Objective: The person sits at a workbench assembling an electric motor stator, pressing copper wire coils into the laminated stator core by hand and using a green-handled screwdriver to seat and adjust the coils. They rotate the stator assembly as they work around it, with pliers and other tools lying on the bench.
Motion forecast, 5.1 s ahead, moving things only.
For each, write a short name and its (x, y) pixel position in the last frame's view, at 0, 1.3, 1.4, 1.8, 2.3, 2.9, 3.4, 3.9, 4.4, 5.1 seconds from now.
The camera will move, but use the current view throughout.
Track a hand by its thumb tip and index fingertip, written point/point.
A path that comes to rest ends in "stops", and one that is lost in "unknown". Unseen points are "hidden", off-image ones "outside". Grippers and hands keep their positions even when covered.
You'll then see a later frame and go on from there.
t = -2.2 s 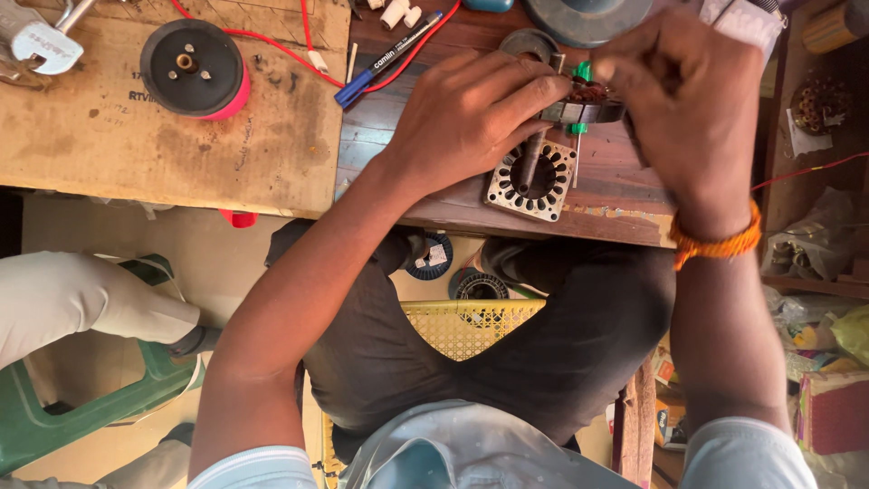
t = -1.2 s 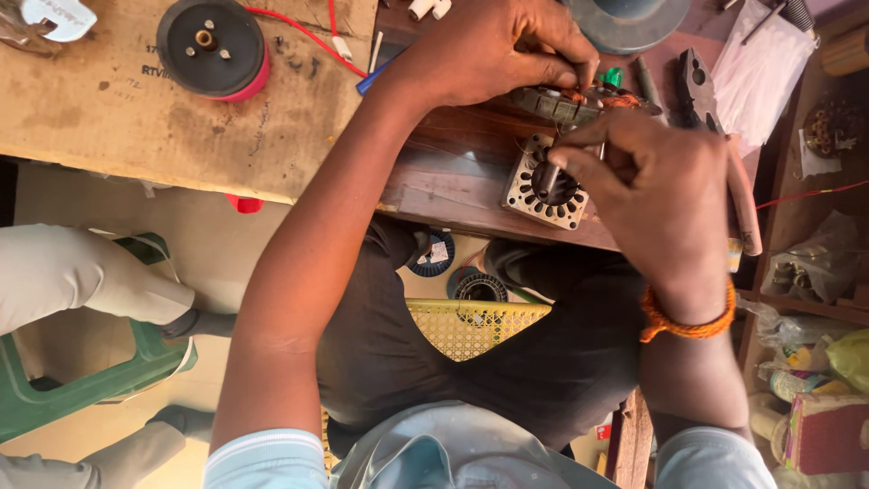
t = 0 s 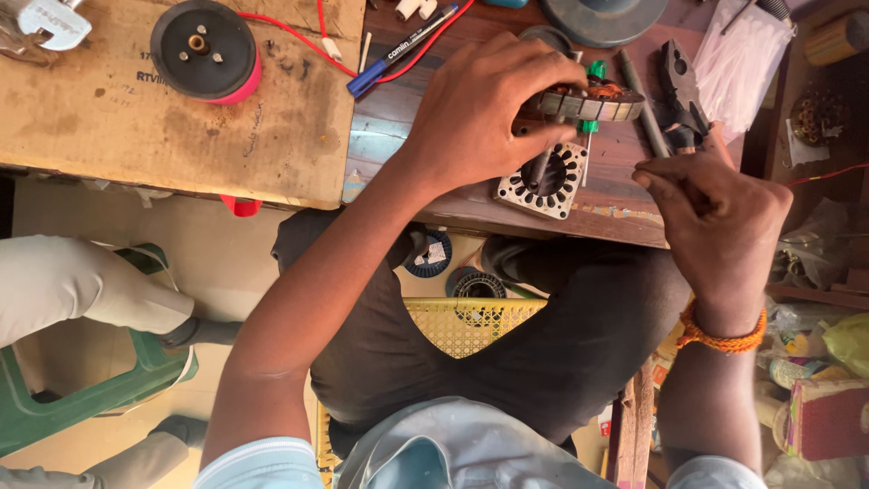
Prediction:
left hand: (569, 136)/(575, 80) (582, 121)/(578, 79) (584, 120)/(580, 78) (614, 56)/(601, 17) (575, 84)/(587, 69) (578, 148)/(574, 80) (578, 122)/(582, 76) (612, 106)/(576, 35) (571, 77)/(580, 70) (587, 133)/(601, 71)
right hand: (650, 171)/(651, 165) (647, 76)/(654, 77) (667, 41)/(664, 47) (641, 5)/(655, 10) (561, 124)/(579, 118) (595, 171)/(596, 166) (646, 92)/(655, 91) (638, 26)/(665, 29) (589, 109)/(606, 97) (596, 173)/(597, 166)

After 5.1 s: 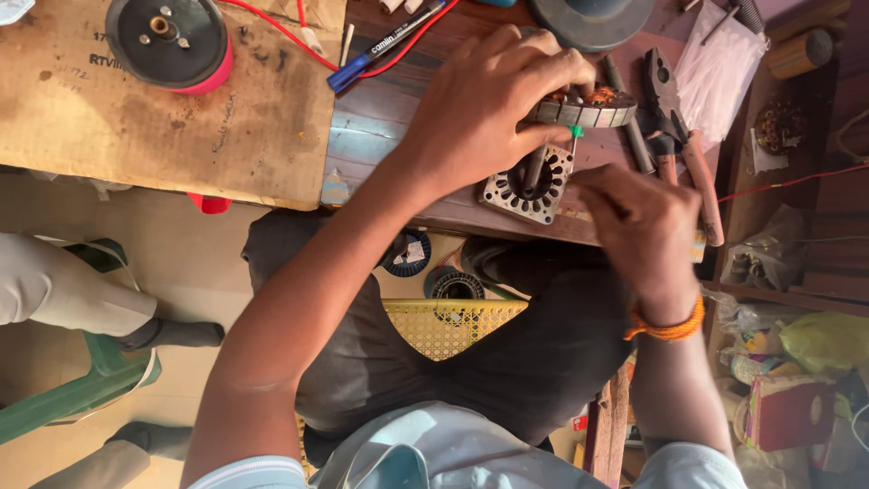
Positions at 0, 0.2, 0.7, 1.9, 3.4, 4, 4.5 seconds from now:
left hand: (570, 139)/(585, 77) (561, 128)/(572, 90) (563, 129)/(569, 88) (568, 93)/(569, 67) (582, 70)/(582, 57) (570, 85)/(577, 67) (574, 133)/(611, 85)
right hand: (577, 180)/(578, 172) (649, 155)/(648, 149) (638, 45)/(645, 44) (527, 181)/(525, 175) (606, 47)/(619, 45) (529, 180)/(532, 174) (639, 156)/(637, 155)

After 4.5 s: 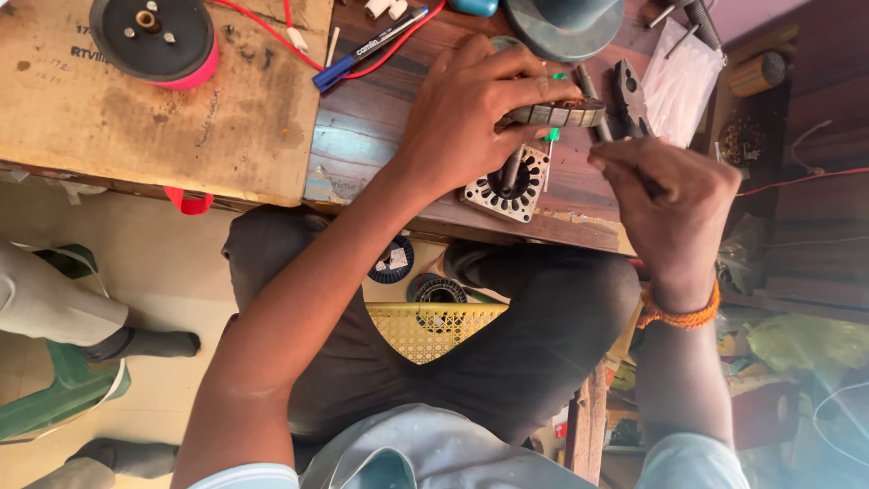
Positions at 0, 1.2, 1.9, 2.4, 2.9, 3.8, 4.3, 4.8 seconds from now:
round stator with copper coils and shaft: (549, 113) (535, 107) (531, 106) (523, 105) (525, 108) (522, 112) (521, 117) (503, 112)
square slotted steel stator core: (506, 179) (506, 179) (506, 179) (506, 179) (503, 181) (491, 180) stops
left hand: (545, 133)/(577, 87) (513, 131)/(526, 88) (548, 66)/(543, 46) (517, 81)/(530, 72) (500, 156)/(550, 91) (497, 141)/(544, 100) (517, 144)/(564, 95) (468, 128)/(495, 105)
right hand: (605, 154)/(602, 153) (565, 62)/(586, 71) (560, 31)/(575, 33) (513, 157)/(516, 150) (519, 224)/(552, 196) (508, 221)/(526, 188) (527, 221)/(544, 179) (475, 199)/(486, 149)

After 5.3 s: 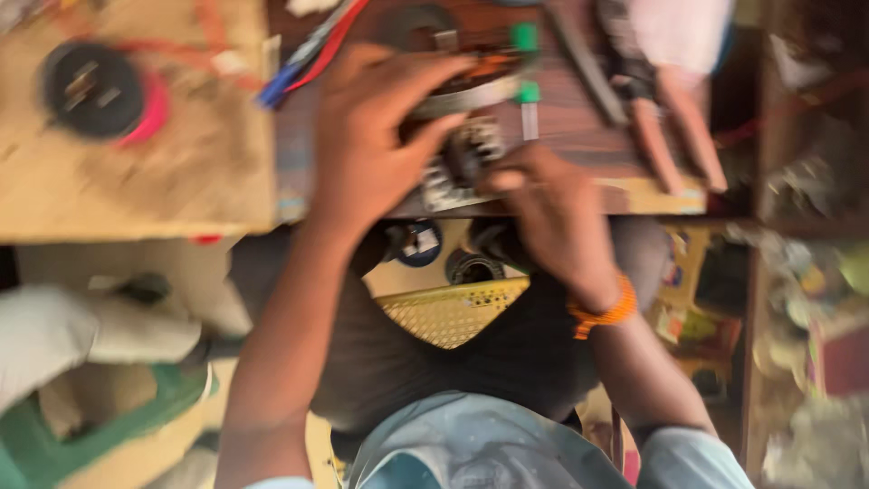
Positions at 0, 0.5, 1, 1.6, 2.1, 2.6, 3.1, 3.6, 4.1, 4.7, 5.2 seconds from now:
left hand: (459, 125)/(459, 63) (458, 147)/(445, 60) (458, 124)/(455, 66) (471, 113)/(470, 53) (479, 110)/(459, 54) (487, 114)/(454, 59) (475, 121)/(459, 61) (474, 111)/(459, 56) (473, 114)/(452, 58) (449, 48)/(461, 38) (464, 117)/(456, 50)
right hand: (497, 176)/(497, 179) (432, 169)/(467, 129) (477, 141)/(489, 124) (552, 109)/(545, 129) (506, 35)/(511, 32) (527, 145)/(536, 138) (569, 153)/(559, 140) (543, 84)/(545, 77) outside (476, 99)/(481, 79) (478, 168)/(476, 163)

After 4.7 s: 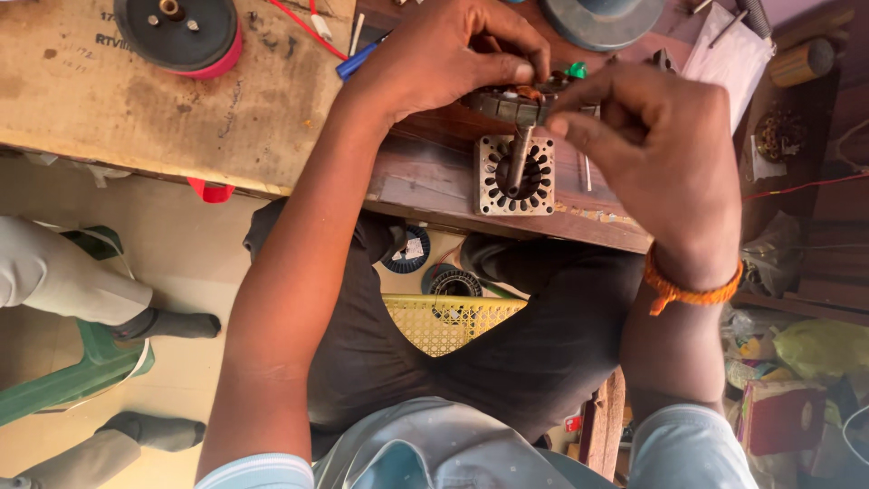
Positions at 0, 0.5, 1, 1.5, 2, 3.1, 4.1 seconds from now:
round stator with copper coils and shaft: (532, 103) (543, 104) (557, 106) stops
left hand: (531, 74)/(545, 68) (544, 138)/(554, 78) (543, 131)/(544, 89) (544, 131)/(543, 85) (560, 60)/(558, 34) (554, 135)/(565, 73) (543, 137)/(550, 86)
right hand: (563, 125)/(572, 109) (529, 188)/(529, 183) (628, 128)/(639, 131) (622, 57)/(628, 65) (585, 20)/(601, 19) (608, 157)/(611, 156) (617, 70)/(623, 69)

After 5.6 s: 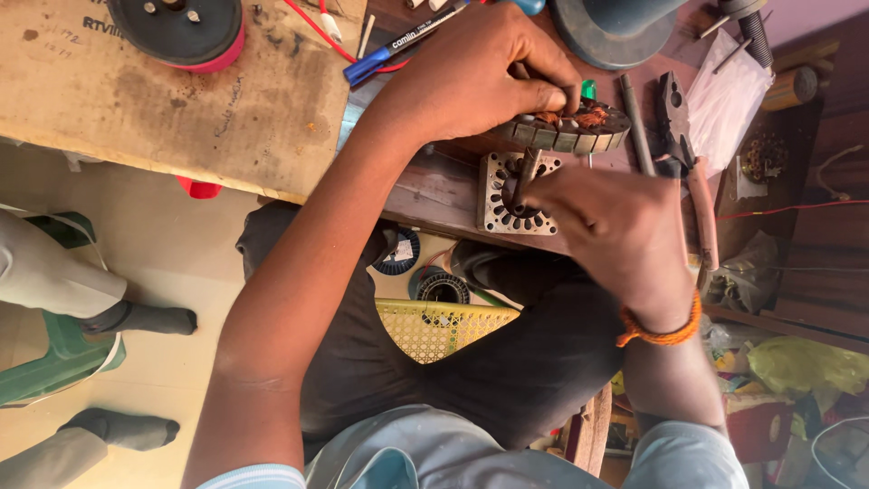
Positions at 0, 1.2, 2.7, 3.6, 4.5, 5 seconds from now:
left hand: (559, 103)/(575, 87) (545, 154)/(568, 105) (576, 96)/(579, 78) (563, 173)/(588, 108) (553, 162)/(564, 109) (554, 161)/(561, 109)
right hand: (547, 190)/(541, 191) (636, 122)/(631, 112) (609, 89)/(620, 85) (567, 205)/(568, 200) (624, 113)/(634, 109) (649, 150)/(653, 140)

